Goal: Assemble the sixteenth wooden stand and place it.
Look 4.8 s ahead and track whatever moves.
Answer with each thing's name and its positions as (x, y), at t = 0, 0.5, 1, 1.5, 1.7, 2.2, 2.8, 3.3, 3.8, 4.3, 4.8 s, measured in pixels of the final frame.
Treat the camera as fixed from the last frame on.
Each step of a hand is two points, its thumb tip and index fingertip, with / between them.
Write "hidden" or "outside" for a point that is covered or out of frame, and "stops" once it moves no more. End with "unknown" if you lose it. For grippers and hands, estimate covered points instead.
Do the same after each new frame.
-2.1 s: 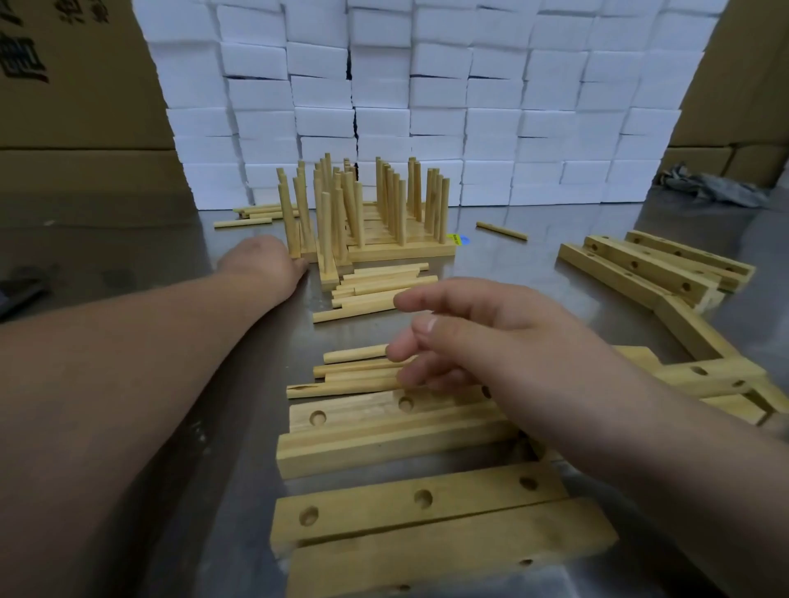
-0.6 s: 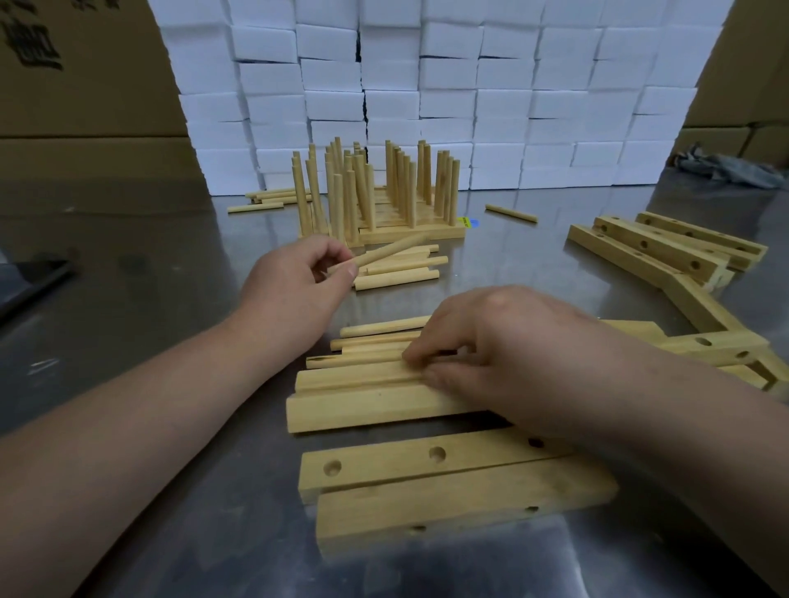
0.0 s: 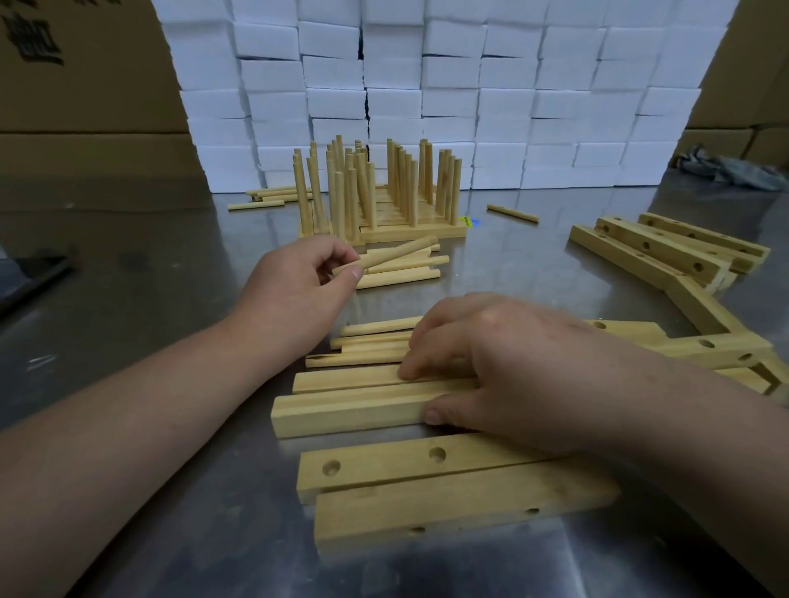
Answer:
wooden bar with holes: (385, 409) (397, 403) (491, 240) (487, 251) (486, 249) (473, 253) (468, 252) (533, 225) (530, 228) (501, 232) (496, 228)
wooden bar with holes: (388, 377) (393, 365) (401, 368) stops
thin wooden dowel: (386, 255) (389, 255) (351, 192) (372, 210) (367, 210) (369, 227) (371, 231) (435, 154) (445, 156) (398, 170) (390, 165)
thin wooden dowel: (388, 325) (388, 325) (388, 325) (388, 325) (388, 325) (388, 325) (388, 325) (388, 325) (402, 284) (421, 239) (415, 222)
left hand: (360, 263)/(367, 265) (359, 261)/(366, 267) (312, 216)/(331, 204) (329, 219)/(347, 198) (341, 222)/(350, 202) (349, 228)/(366, 242) (342, 220)/(368, 264) (370, 289)/(380, 307) (388, 287)/(391, 293) (377, 225)/(396, 246) (384, 219)/(405, 207)
right hand: (396, 413)/(366, 363) (403, 419)/(398, 383) (497, 225)/(468, 247) (482, 235)/(459, 226) (481, 234)/(453, 215) (471, 244)/(440, 209) (462, 249)/(434, 216) (527, 213)/(503, 224) (519, 223)/(504, 229) (488, 233)/(463, 195) (489, 228)/(458, 191)

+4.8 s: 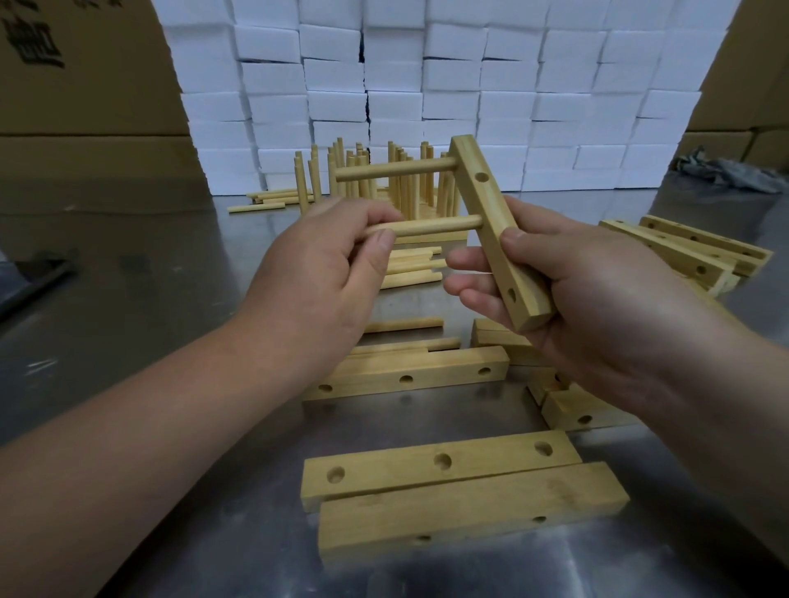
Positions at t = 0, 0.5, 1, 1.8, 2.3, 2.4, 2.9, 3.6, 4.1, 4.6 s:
wooden bar with holes: (501, 232) (487, 241) (539, 213) (549, 211) (537, 215) (536, 215) (538, 208) (530, 211) (526, 212) (541, 207)
thin wooden dowel: (396, 169) (385, 179) (454, 140) (483, 131) (463, 140) (460, 142) (458, 137) (448, 136) (445, 130) (484, 109)
thin wooden dowel: (420, 227) (419, 240) (458, 192) (478, 187) (463, 198) (460, 200) (460, 198) (453, 198) (448, 198) (467, 173)
thin wooden dowel: (392, 325) (392, 325) (392, 325) (436, 263) (455, 274) (457, 272) (464, 269) (462, 278) (460, 280) (459, 250)
left hand: (387, 223)/(408, 211) (389, 236)/(407, 262) (361, 216)/(390, 252) (410, 263)/(428, 268) (430, 274)/(457, 274) (429, 269)/(458, 272) (432, 262)/(465, 258) (444, 283)/(478, 270) (460, 269)/(474, 283) (445, 212)/(397, 200)
right hand: (493, 231)/(462, 194) (479, 238)/(455, 196) (530, 207)/(504, 206) (542, 212)/(536, 213) (529, 212)/(513, 206) (529, 212)/(511, 202) (537, 205)/(515, 199) (530, 208)/(506, 203) (522, 211)/(496, 198) (530, 216)/(513, 215)

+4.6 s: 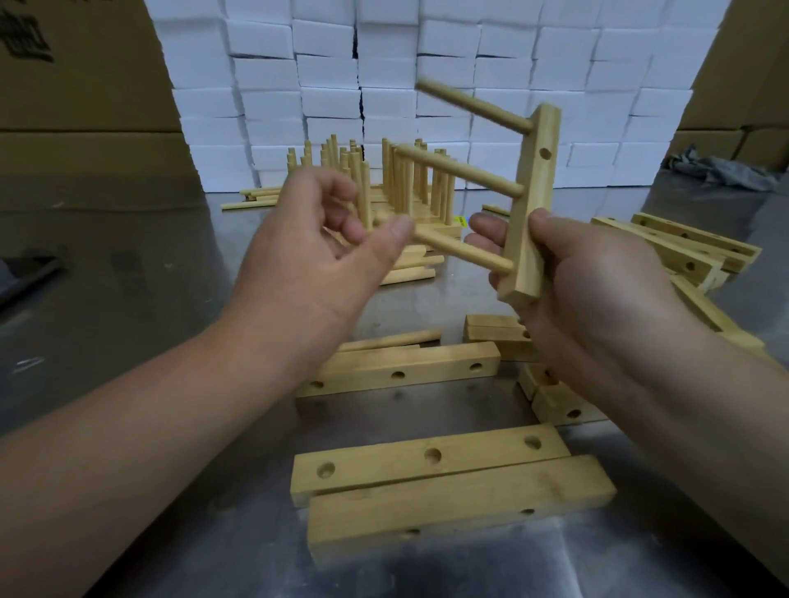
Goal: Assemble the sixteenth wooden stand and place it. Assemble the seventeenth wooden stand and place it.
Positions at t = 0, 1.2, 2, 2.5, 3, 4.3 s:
wooden bar with holes: (531, 203) (215, 184) (269, 236) (290, 234) stops
wooden bar with holes: (398, 369) (398, 369) (398, 369) (398, 369) (398, 369) (502, 223)
thin wooden dowel: (475, 105) (178, 102) (264, 184) (280, 182) (283, 181) hidden
thin wooden dowel: (457, 169) (169, 140) (258, 196) (277, 192) (279, 191) hidden
thin wooden dowel: (450, 245) (162, 182) (253, 211) (278, 204) (280, 203) hidden
left hand: (434, 207)/(387, 196) (223, 223)/(216, 253) (271, 249)/(242, 273) (296, 238)/(266, 252) (292, 232)/(274, 234) (387, 344)/(382, 345)
right hand: (521, 212)/(504, 211) (488, 215)/(489, 216) (468, 226)/(449, 220) (459, 234)/(441, 232) (411, 317)/(381, 289) (487, 219)/(480, 232)

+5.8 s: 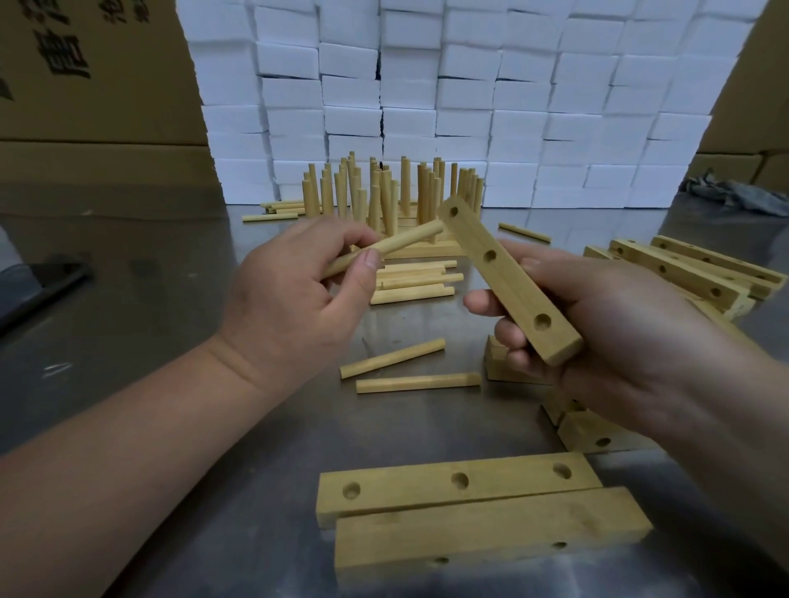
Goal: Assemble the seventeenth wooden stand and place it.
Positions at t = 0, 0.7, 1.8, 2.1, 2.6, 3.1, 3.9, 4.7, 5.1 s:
wooden bar with holes: (509, 280) (502, 291) (482, 294) (513, 260) (535, 262) (518, 263) (490, 271) (558, 227) (553, 242)
thin wooden dowel: (385, 247) (380, 246) (383, 262) (404, 204) (445, 181) (416, 182) (381, 206) (473, 141) (481, 147)
thin wooden dowel: (392, 359) (392, 359) (392, 359) (392, 359) (404, 342) (428, 268) (427, 278) (481, 213) (480, 212)
thin wooden dowel: (418, 383) (418, 383) (418, 383) (418, 383) (418, 383) (418, 383) (418, 383) (418, 383) (440, 320)
left hand: (368, 242)/(374, 241) (368, 247)/(379, 236) (379, 249)/(394, 279) (337, 192)/(362, 229) (415, 338)/(412, 348) (416, 269)/(433, 248) (427, 275)/(434, 261) (434, 261)/(423, 286) (447, 324)/(445, 337)
right hand: (509, 262)/(473, 241) (497, 255)/(458, 235) (481, 276)/(448, 240) (517, 240)/(496, 218) (529, 247)/(510, 218) (518, 250)/(492, 209) (495, 262)/(464, 215) (557, 221)/(548, 183) (554, 230)/(538, 200)

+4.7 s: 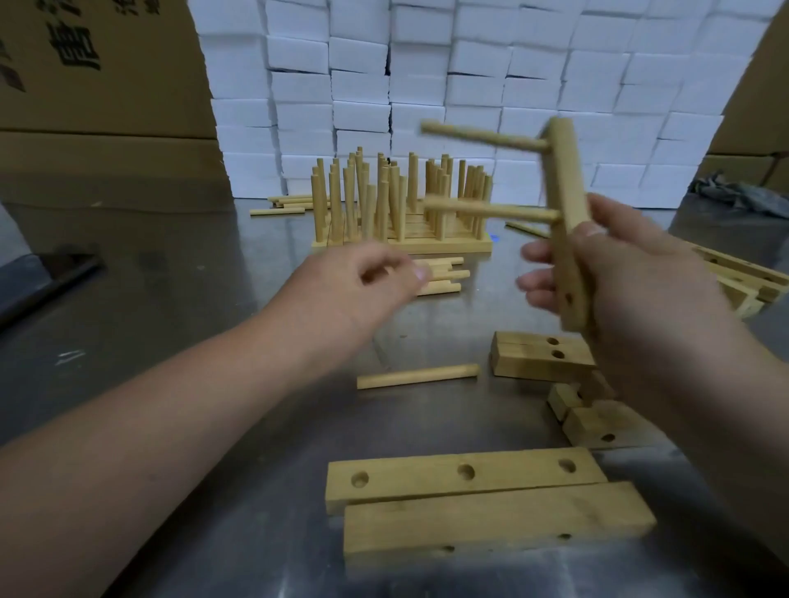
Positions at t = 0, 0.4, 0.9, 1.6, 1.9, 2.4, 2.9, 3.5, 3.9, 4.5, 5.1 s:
wooden bar with holes: (568, 224) (566, 239) (548, 246) (547, 243) (554, 229) (548, 238) (583, 224) (521, 230) (268, 153) (292, 255) (309, 244)
thin wooden dowel: (485, 137) (492, 144) (461, 167) (453, 156) (458, 137) (458, 150) (536, 99) (510, 119) (205, 44) (303, 200) hidden
thin wooden dowel: (491, 210) (490, 209) (468, 230) (465, 230) (471, 221) (469, 232) (528, 176) (464, 173) (201, 104) (286, 212) hidden
thin wooden dowel: (417, 376) (450, 314) (487, 311) (491, 323) (499, 321) (509, 327) (516, 267) (407, 230) (189, 173) (264, 226) hidden
left hand: (444, 256)/(431, 281) (455, 319)/(453, 332) (477, 311)/(494, 304) (495, 322)/(509, 306) (506, 315)/(536, 292) (511, 303)/(511, 345) (464, 212)/(493, 298) (493, 297)/(484, 313) (282, 200)/(276, 228) (286, 270)/(260, 288) (317, 249)/(287, 264)
right hand: (567, 219)/(558, 180) (563, 227)/(549, 197) (552, 228)/(533, 195) (551, 228)/(534, 204) (560, 221)/(535, 183) (559, 233)/(529, 193) (590, 225)/(561, 217) (499, 264)/(473, 246) (514, 246)/(511, 224) (509, 254)/(498, 232) (503, 256)/(489, 239)

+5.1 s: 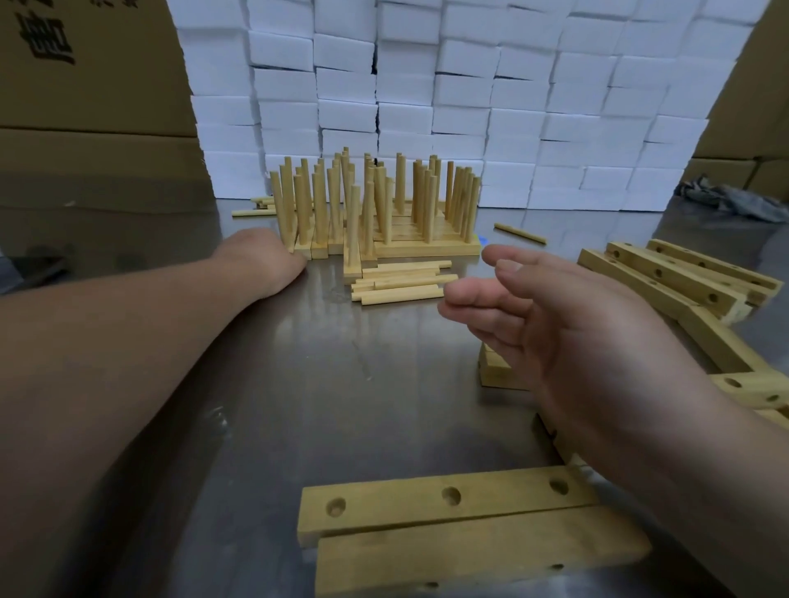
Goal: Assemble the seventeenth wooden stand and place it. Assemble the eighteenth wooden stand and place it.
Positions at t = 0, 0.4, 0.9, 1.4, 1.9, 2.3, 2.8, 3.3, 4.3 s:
wooden bar with holes: (449, 499) (449, 499) (449, 499) (449, 499) (456, 489) (464, 425) (446, 412) (438, 407) (517, 290)
thin wooden dowel: (403, 295) (403, 295) (403, 295) (403, 295) (403, 295) (403, 295) (403, 295) (403, 295) (410, 322)
left hand: (301, 252)/(269, 267) (305, 246)/(277, 244) (309, 249)/(288, 242) (400, 288)/(398, 315) (458, 495)/(477, 426) (455, 407)/(459, 405) (440, 387)/(434, 390) (372, 288)/(391, 322) (387, 323)/(392, 311)
right hand: (491, 262)/(476, 244) (471, 274)/(451, 266) (449, 297)/(428, 292) (455, 306)/(425, 276) (498, 341)/(510, 296) (478, 292)/(480, 273) (492, 339)/(483, 304) (415, 419)/(400, 376) (489, 264)/(466, 266)

